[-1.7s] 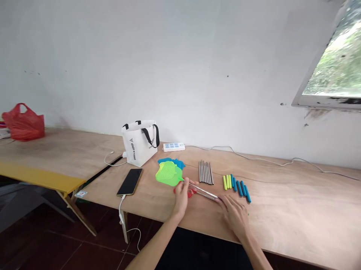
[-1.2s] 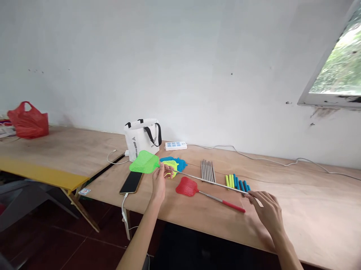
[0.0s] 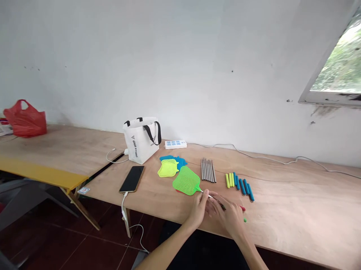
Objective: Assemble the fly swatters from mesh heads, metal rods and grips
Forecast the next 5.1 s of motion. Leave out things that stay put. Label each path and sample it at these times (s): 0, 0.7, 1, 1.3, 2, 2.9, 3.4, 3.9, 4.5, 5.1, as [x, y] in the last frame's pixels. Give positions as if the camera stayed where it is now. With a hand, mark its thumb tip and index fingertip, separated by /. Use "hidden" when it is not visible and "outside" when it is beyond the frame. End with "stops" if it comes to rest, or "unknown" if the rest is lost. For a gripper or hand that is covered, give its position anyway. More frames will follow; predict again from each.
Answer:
green fly swatter: [199, 189] [199, 190] [199, 189] [185, 178] [170, 174] [185, 182] [198, 189] [199, 190] [199, 191] [187, 181]
left hand: [209, 189]/[218, 195] [211, 193]/[214, 197] [207, 189]/[214, 197] [190, 176]/[197, 185] [159, 162]/[163, 173] [188, 179]/[198, 184] [210, 192]/[215, 197] [205, 189]/[214, 196] [205, 190]/[212, 197] [191, 180]/[198, 186]
right hand: [215, 199]/[209, 198] [212, 202]/[209, 196] [213, 201]/[208, 196] [219, 200]/[218, 203] [237, 199]/[238, 205] [220, 200]/[221, 204] [213, 201]/[207, 197] [212, 201]/[209, 200] [210, 201]/[208, 202] [219, 201]/[219, 205]

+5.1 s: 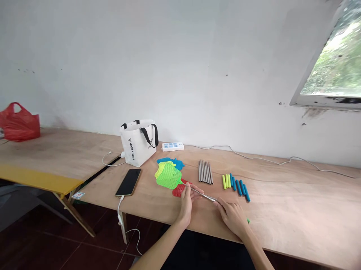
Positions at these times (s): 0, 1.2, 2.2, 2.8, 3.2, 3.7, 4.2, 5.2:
green fly swatter: [184, 184] [175, 178] [194, 197] [195, 194] [195, 194] [196, 194] [196, 193] [179, 179]
left hand: [188, 182]/[195, 189] [170, 170]/[179, 175] [203, 196]/[213, 202] [204, 194]/[211, 201] [204, 193]/[212, 199] [204, 193]/[210, 199] [203, 193]/[211, 199] [176, 172]/[183, 180]
right hand: [216, 202]/[216, 207] [231, 200]/[235, 209] [210, 206]/[204, 205] [207, 205]/[205, 201] [210, 202]/[209, 205] [210, 203]/[205, 199] [209, 203]/[206, 201] [227, 199]/[227, 204]

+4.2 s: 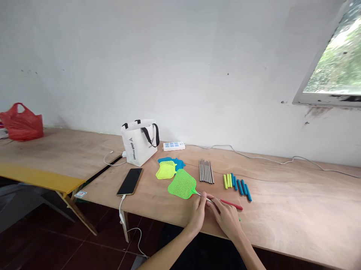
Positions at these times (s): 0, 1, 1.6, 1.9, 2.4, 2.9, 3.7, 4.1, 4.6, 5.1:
green fly swatter: [197, 193] [180, 178] [175, 175] [178, 175] [187, 175] [188, 176] [192, 177] [191, 178] [195, 180] [194, 183]
left hand: [204, 192]/[212, 199] [177, 172]/[185, 179] [146, 162]/[153, 170] [150, 162]/[157, 170] [151, 163]/[162, 170] [157, 165]/[169, 168] [165, 166]/[176, 170] [162, 166]/[173, 173] [168, 169]/[178, 175] [176, 173]/[186, 180]
right hand: [210, 202]/[207, 200] [228, 198]/[229, 204] [254, 199]/[252, 200] [262, 198]/[265, 199] [276, 189]/[287, 192] unknown

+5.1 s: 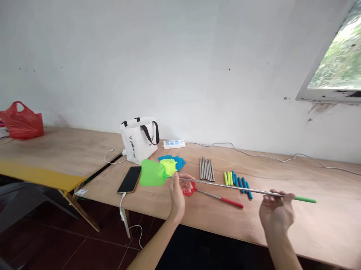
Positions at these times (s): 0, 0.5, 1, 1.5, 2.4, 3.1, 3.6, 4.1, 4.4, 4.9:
green fly swatter: [195, 181] [190, 182] [196, 186] [193, 191] [188, 203] [187, 204] [189, 209] [196, 199] [198, 193] [197, 193]
left hand: [175, 172]/[186, 178] [182, 176]/[193, 180] [194, 181]/[206, 187] [195, 184]/[204, 192] [193, 189]/[210, 200] [199, 193]/[215, 204] [207, 198]/[227, 217] [215, 196]/[220, 204] [212, 193]/[219, 201] [212, 193]/[218, 190]
right hand: [294, 192]/[282, 196] [255, 194]/[247, 194] [240, 187]/[232, 187] [234, 191]/[234, 207] [225, 198]/[236, 219] [218, 201]/[224, 223] [209, 204]/[214, 228] [216, 192]/[216, 209] [217, 191]/[214, 207] [213, 193]/[210, 201]

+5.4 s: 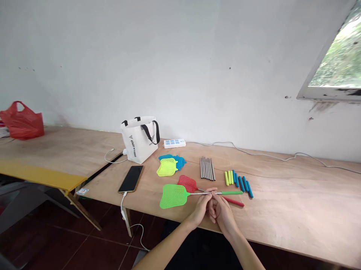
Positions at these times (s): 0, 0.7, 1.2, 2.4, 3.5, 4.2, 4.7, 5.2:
green fly swatter: [195, 194] [191, 190] [190, 188] [185, 188] [168, 192] [178, 186] stops
red fly swatter: [195, 187] [195, 187] [195, 187] [208, 194] [219, 192] [215, 181] [193, 181] [179, 171]
left hand: [212, 193]/[217, 190] [209, 191]/[213, 191] [209, 189]/[214, 191] [207, 189]/[209, 192] [186, 190]/[192, 191] [200, 190]/[202, 186] [196, 176]/[204, 187] [157, 160]/[161, 170]
right hand: [212, 192]/[210, 203] [208, 204]/[206, 211] [216, 198]/[215, 200] [231, 200]/[230, 204] [241, 197]/[239, 199] [235, 191]/[231, 188] [216, 198]/[213, 192] [247, 191]/[246, 194]

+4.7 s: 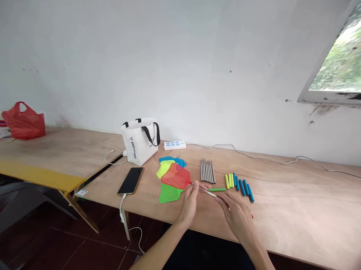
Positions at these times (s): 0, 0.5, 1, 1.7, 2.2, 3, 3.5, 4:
red fly swatter: [193, 185] [181, 175] [185, 182] [200, 196] [190, 185] [176, 176] [180, 178] [190, 187]
left hand: [196, 179]/[205, 190] [157, 162]/[161, 172] [174, 171]/[183, 175] [206, 190]/[216, 195] [188, 177]/[196, 187] [142, 161]/[151, 167] [158, 166]/[168, 170] [189, 179]/[200, 187]
right hand: [216, 201]/[213, 195] [248, 195]/[247, 197] [242, 199]/[241, 204] [215, 203]/[211, 204] [226, 199]/[224, 200] [259, 203]/[258, 199] [249, 199]/[249, 200] [221, 200]/[220, 205]

